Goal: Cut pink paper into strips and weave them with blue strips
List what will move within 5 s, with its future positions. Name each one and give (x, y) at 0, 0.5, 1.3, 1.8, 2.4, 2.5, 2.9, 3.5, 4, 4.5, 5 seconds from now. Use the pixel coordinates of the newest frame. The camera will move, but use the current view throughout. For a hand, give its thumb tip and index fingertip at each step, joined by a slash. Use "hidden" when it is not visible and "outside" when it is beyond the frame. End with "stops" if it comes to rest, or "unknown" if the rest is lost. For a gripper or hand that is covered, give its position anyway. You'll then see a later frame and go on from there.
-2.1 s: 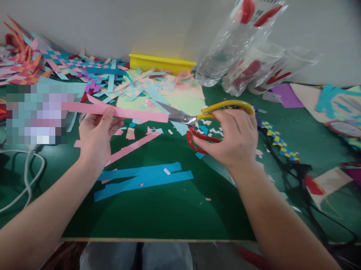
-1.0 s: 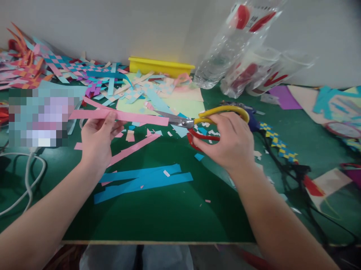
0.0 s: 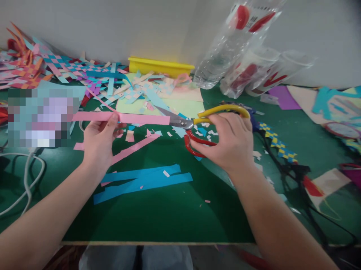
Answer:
scissors with yellow and red handles: (192, 124) (190, 126) (187, 127) (186, 127) (185, 128) stops
pink paper strip: (121, 118) (123, 116) (123, 119) (123, 119) (128, 121) (129, 121) (125, 121) (128, 122) stops
left hand: (118, 114)/(118, 115) (124, 115)/(122, 119) (133, 121)/(132, 125) (131, 121)/(132, 125) (135, 123)/(135, 127) (136, 123)/(135, 127) (135, 124)/(135, 127) (136, 124)/(137, 128) (138, 124)/(138, 129) stops
right hand: (194, 136)/(201, 117) (192, 136)/(198, 121) (190, 138)/(196, 121) (193, 137)/(195, 122) (189, 137)/(196, 123) (189, 137)/(196, 123) (191, 137)/(196, 123) (191, 138)/(197, 124) (192, 139)/(196, 123) stops

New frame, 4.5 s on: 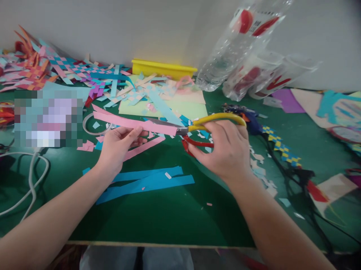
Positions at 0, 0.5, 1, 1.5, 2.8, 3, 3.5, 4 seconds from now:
scissors with yellow and red handles: (188, 130) (186, 131) (184, 132) (184, 132) (182, 133) (181, 134) (180, 135) (178, 135)
pink paper strip: (134, 124) (133, 124) (134, 126) (133, 125) (139, 130) (137, 130) (142, 131) (141, 130)
left hand: (143, 127)/(142, 131) (143, 126)/(143, 131) (146, 127)/(146, 132) (144, 127)/(144, 132) (150, 132)/(149, 137) (149, 132)/(148, 137) (147, 129)/(147, 137) (147, 129)/(148, 139)
right hand: (193, 141)/(198, 126) (193, 141)/(196, 126) (188, 142)/(192, 127) (189, 142)/(193, 127) (186, 142)/(191, 129) (186, 142)/(189, 129) (184, 143)/(188, 129) (182, 145)/(187, 130)

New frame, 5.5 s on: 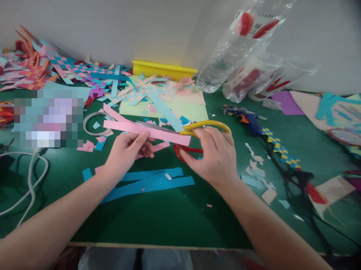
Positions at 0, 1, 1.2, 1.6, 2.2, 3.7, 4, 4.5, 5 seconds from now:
scissors with yellow and red handles: (179, 135) (178, 135) (178, 135) (183, 131) (192, 124) (192, 125) (194, 124) (203, 119) (202, 119)
pink paper strip: (147, 132) (143, 132) (143, 132) (147, 134) (126, 116) (119, 131) (120, 134) stops
pink paper strip: hidden hidden hidden (145, 142) (145, 142) (145, 142) (146, 139) (143, 149) (147, 154)
left hand: (153, 130)/(155, 143) (153, 132)/(155, 145) (154, 133)/(156, 146) (153, 134)/(155, 147) (131, 119)/(134, 127) (138, 139)/(142, 136) (142, 136)/(138, 132) (149, 157)/(147, 141) (143, 146)/(156, 145)
right hand: (183, 146)/(189, 130) (184, 146)/(187, 130) (183, 146)/(187, 130) (187, 142)/(193, 127) (188, 139)/(204, 122) (190, 138)/(204, 122) (190, 140)/(202, 122) (197, 136)/(209, 119) (196, 136)/(208, 120)

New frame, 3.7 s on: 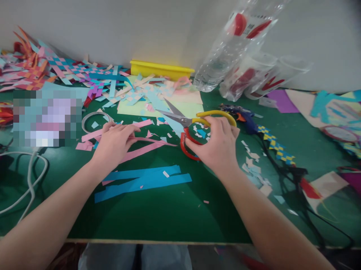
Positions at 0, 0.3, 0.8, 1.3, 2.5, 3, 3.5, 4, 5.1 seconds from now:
scissors with yellow and red handles: (188, 123) (190, 122) (199, 118) (198, 117) (195, 122) (174, 139) stops
pink paper strip: (117, 130) (100, 139) stops
pink paper strip: (142, 139) (144, 137) (140, 147) (144, 151) (135, 127) (133, 126) (118, 125) (130, 128) (127, 129)
left hand: (136, 137)/(140, 135) (140, 135)/(135, 131) (147, 155)/(145, 139) (140, 145)/(154, 143) (138, 126)/(125, 117) (138, 130)/(136, 129) (138, 127)/(138, 129) (147, 136)/(145, 133) (145, 133)/(144, 130)
right hand: (187, 136)/(200, 120) (187, 138)/(198, 120) (193, 134)/(205, 117) (193, 134)/(204, 119) (188, 139)/(202, 120) (173, 151)/(185, 131) (174, 151)/(185, 132) (174, 150)/(186, 131) (177, 150)/(184, 129)

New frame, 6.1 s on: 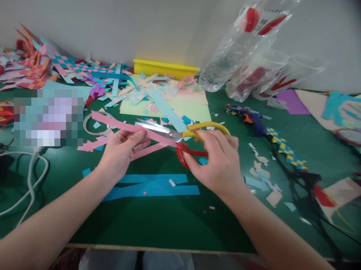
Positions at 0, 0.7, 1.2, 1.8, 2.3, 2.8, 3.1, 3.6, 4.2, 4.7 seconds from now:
scissors with yellow and red handles: (180, 138) (189, 131) (185, 133) (181, 137) (180, 140) (179, 141) (181, 141) (179, 141) stops
pink paper strip: (134, 130) (131, 122) (132, 127) (123, 132) (128, 124) (121, 133) (122, 133) (122, 130) (122, 128) (123, 127)
left hand: (144, 130)/(142, 131) (132, 123)/(124, 124) (136, 123)/(133, 126) (143, 131)/(138, 119) (142, 131)/(138, 128) (151, 137)/(149, 136) (149, 136)/(146, 135) (148, 135)/(148, 133) (148, 135)/(146, 131) (145, 133)/(145, 134)
right hand: (187, 148)/(190, 131) (191, 144)/(198, 130) (187, 147)/(193, 131) (184, 149)/(190, 133) (179, 152)/(192, 131) (179, 153)/(193, 131) (180, 152)/(195, 132) (179, 152)/(192, 134) (183, 152)/(189, 132) (183, 152)/(188, 134)

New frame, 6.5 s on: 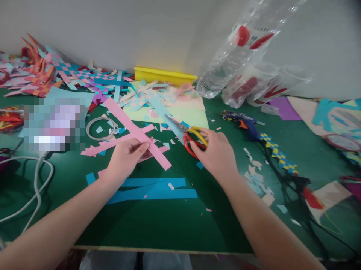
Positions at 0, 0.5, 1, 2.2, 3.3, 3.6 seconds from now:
pink paper strip: (138, 133) (145, 138) (152, 144) (171, 134) (161, 149) (156, 139)
left hand: (151, 143)/(154, 147) (151, 144)/(153, 153) (150, 154)/(155, 155) (137, 132)/(139, 133) (155, 149)/(158, 153) (148, 149)/(150, 153)
right hand: (192, 142)/(198, 131) (187, 146)/(185, 138) (161, 142)/(160, 137) (179, 134)/(171, 129) (169, 149)/(157, 135) (169, 150)/(166, 126)

